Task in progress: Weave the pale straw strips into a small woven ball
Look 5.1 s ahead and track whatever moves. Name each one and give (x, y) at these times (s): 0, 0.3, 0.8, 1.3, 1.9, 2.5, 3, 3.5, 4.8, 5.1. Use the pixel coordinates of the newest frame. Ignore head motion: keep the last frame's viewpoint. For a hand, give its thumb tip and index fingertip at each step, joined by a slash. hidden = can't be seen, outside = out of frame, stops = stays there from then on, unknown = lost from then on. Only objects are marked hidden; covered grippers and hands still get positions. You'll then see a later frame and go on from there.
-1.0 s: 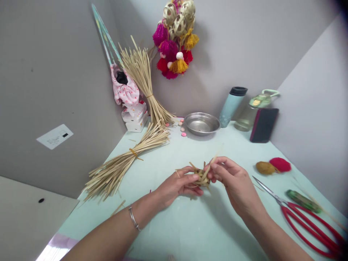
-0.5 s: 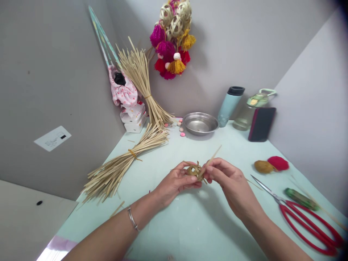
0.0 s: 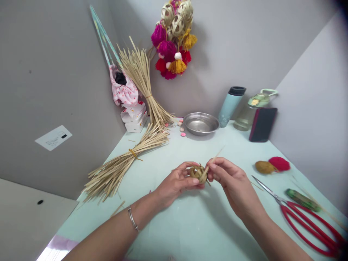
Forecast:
small woven straw ball: (198, 175) (198, 174) (197, 173) (196, 172) (189, 165) (188, 164) (188, 163) (192, 167) (197, 175) (201, 171)
left hand: (200, 182)/(200, 166) (199, 181)/(199, 166) (199, 177)/(198, 166) (196, 173)/(195, 165) (190, 166)/(189, 158) (189, 166)/(188, 156) (191, 167)/(186, 156) (193, 169)/(190, 160) (193, 167)/(200, 170) (203, 183)/(204, 170)
right hand: (209, 163)/(208, 168) (209, 162)/(208, 167) (211, 162)/(211, 167) (212, 161)/(211, 167) (201, 177)/(204, 187) (199, 181)/(202, 190) (199, 179)/(205, 190) (197, 172)/(201, 186) (205, 163)/(205, 170) (207, 162)/(208, 168)

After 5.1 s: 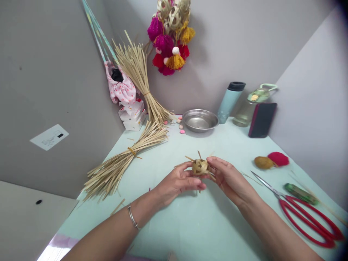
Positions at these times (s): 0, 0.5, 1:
left hand: (202, 180)/(203, 167) (198, 171)/(199, 165) (195, 169)/(195, 159)

